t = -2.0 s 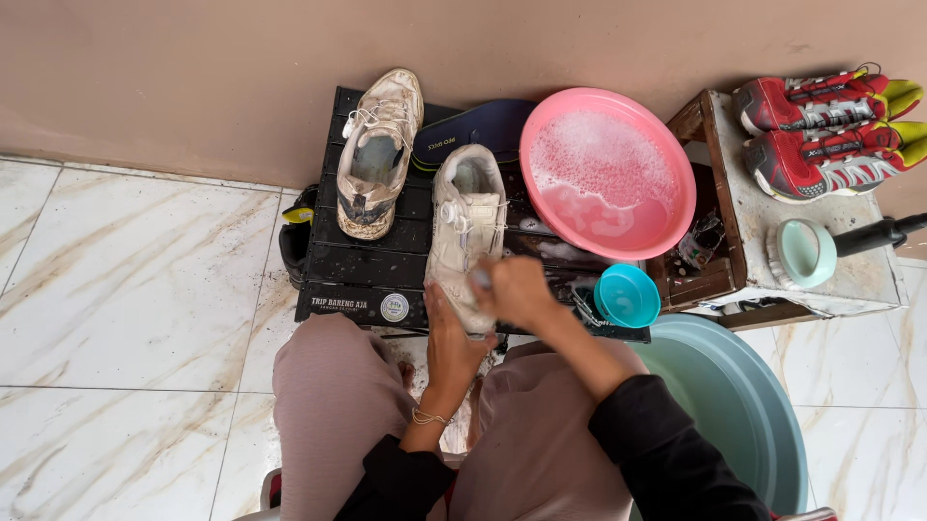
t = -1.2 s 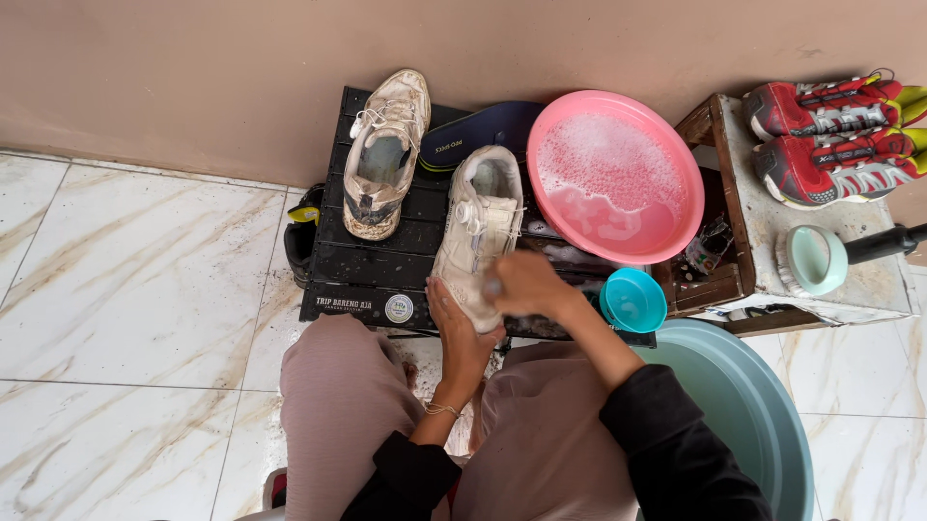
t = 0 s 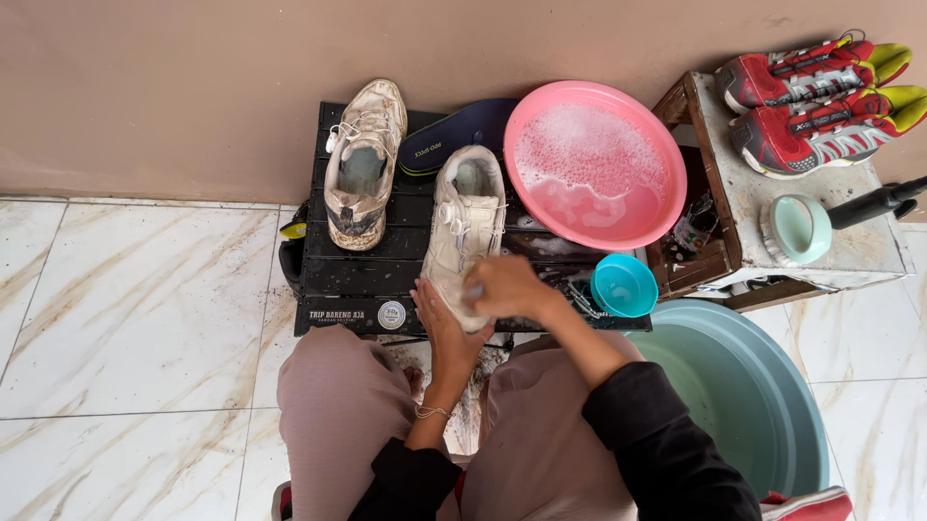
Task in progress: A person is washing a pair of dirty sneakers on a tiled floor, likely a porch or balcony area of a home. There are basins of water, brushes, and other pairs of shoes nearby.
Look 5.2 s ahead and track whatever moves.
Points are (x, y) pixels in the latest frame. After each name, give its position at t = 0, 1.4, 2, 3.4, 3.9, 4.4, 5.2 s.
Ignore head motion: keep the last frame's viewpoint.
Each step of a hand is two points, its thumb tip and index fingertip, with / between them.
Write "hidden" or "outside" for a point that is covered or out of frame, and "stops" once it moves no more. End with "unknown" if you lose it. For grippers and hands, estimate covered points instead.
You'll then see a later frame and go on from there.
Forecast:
small grey scrub brush: (477, 291) (507, 273) (476, 297) (492, 271) (468, 302) (503, 266) (492, 282)
left hand: (493, 326)/(427, 282) (445, 297)/(419, 312) (448, 293)/(421, 303) (439, 289)/(429, 297) (438, 292)/(429, 297) stops
right hand: (468, 306)/(471, 299) (497, 267)/(505, 261) (461, 309)/(466, 298) (476, 280)/(485, 275) (453, 311)/(464, 307) (491, 272)/(504, 263) (474, 293)/(484, 286)

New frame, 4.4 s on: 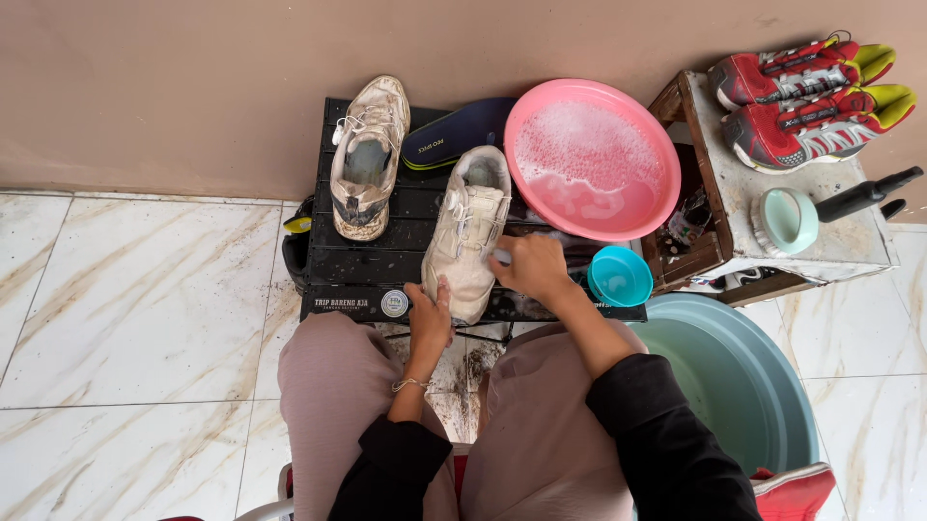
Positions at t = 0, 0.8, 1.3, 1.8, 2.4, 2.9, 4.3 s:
small grey scrub brush: (503, 256) (492, 271) (477, 281) (487, 269) (475, 278) (483, 265) (479, 285)
right hand: (491, 261)/(504, 253) (475, 282)/(484, 276) (459, 291)/(470, 283) (468, 282)/(482, 274) (456, 291)/(467, 281) (468, 279)/(474, 271) (461, 296)/(466, 291)

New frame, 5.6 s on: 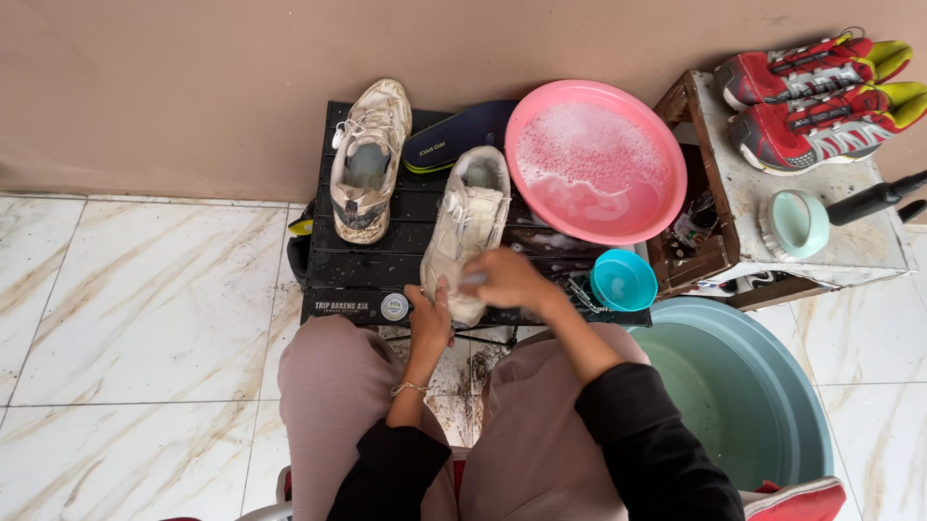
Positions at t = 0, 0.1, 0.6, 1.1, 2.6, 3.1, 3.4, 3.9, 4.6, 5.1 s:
soapy white sneaker: (468, 233) (468, 234) (468, 233) (468, 234) (455, 218) (457, 220) (457, 221) (450, 217) (456, 224) (465, 229)
small grey scrub brush: (475, 279) (479, 264) (468, 289) (495, 255) (471, 298) (485, 294) (486, 296) (462, 302) (465, 309) (492, 295)
right hand: (458, 289)/(458, 282) (465, 272)/(473, 268) (452, 296)/(452, 296) (482, 260)/(494, 264) (453, 313)/(466, 325) (467, 299)/(484, 308) (468, 307)/(483, 308) (446, 317)/(461, 327) (450, 326)/(466, 334) (470, 307)/(490, 313)

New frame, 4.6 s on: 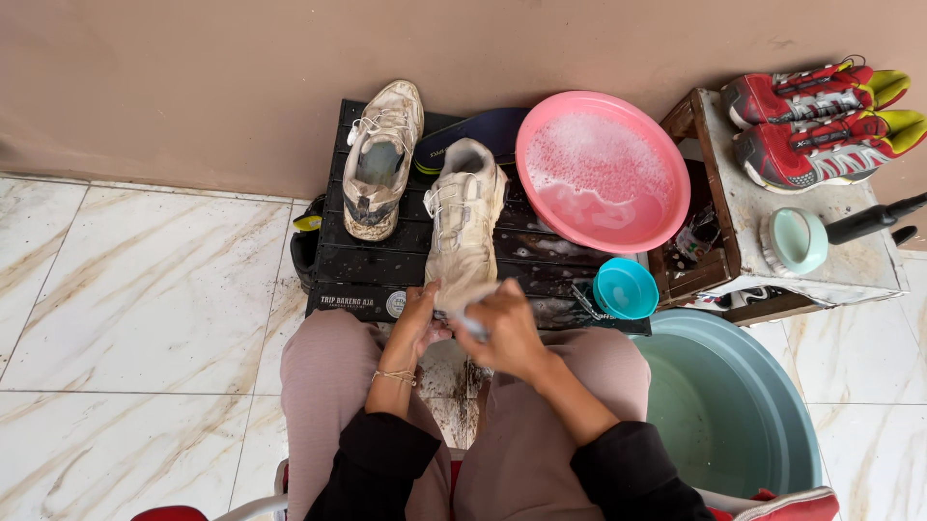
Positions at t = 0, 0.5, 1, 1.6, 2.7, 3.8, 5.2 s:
small grey scrub brush: (472, 308) (499, 296) (490, 293) (491, 306) (497, 279) (500, 295) (467, 278)
right hand: (457, 324)/(472, 333) (477, 307)/(497, 313) (469, 306)/(483, 315) (467, 312)/(487, 321) (478, 285)/(495, 293) (481, 297)/(497, 310) (441, 284)/(464, 287)

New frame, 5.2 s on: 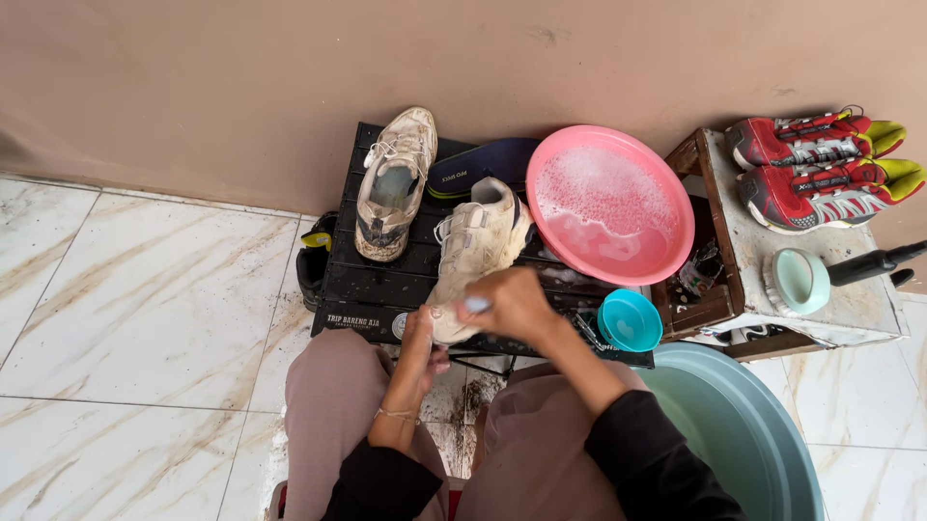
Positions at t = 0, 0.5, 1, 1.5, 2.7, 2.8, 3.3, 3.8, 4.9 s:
small grey scrub brush: (478, 302) (488, 293) (453, 350) (485, 293) (501, 292) (473, 327) (498, 298) (500, 294) (500, 278)
left hand: (435, 303)/(434, 316) (424, 305)/(428, 317) (417, 294)/(429, 305) (425, 303)/(429, 313) (431, 305)/(430, 310) (430, 304)/(431, 310) (429, 301)/(432, 309) (436, 303)/(436, 309) (439, 305)/(439, 308)
right hand: (452, 307)/(474, 311) (465, 305)/(481, 286) (430, 354)/(458, 356) (460, 303)/(472, 285) (481, 290)/(506, 295) (456, 336)/(471, 325) (473, 301)/(491, 302) (486, 293)/(502, 296) (481, 278)/(498, 280)

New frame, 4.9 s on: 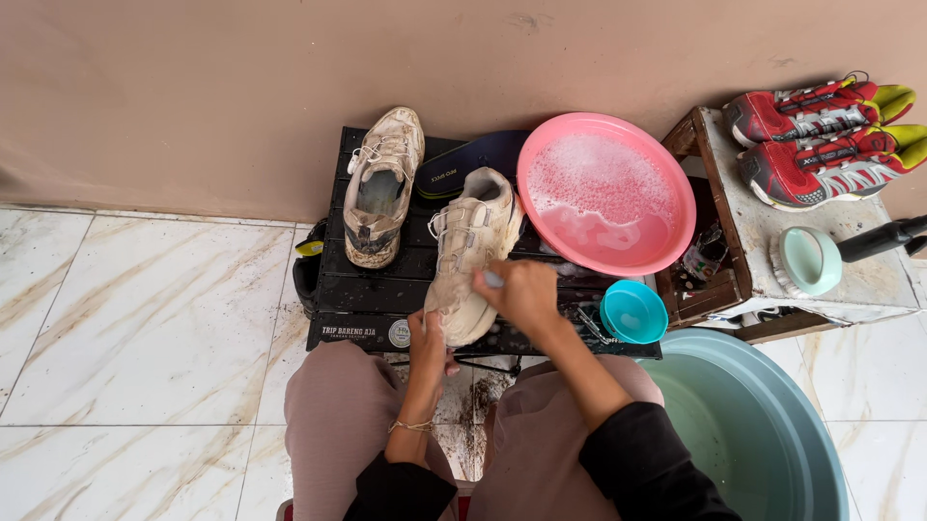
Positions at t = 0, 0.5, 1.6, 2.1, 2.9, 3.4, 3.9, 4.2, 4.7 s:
small grey scrub brush: (494, 278) (468, 320) (460, 319) (488, 272) (501, 264) (475, 295) (466, 330) (486, 308) (471, 319)
left hand: (434, 309)/(435, 312) (429, 311)/(434, 313) (421, 312)/(428, 309) (428, 312)/(426, 307) (429, 310)/(432, 307) (420, 306)/(428, 309) (434, 307)/(436, 319) (448, 304)/(446, 312) (446, 295)/(445, 303)
right hand: (474, 279)/(493, 280) (439, 318)/(461, 326) (440, 318)/(464, 326) (471, 278)/(486, 275) (484, 262)/(502, 269) (448, 291)/(466, 300) (422, 354)/(448, 361) (450, 325)/(472, 326) (438, 338)/(466, 353)

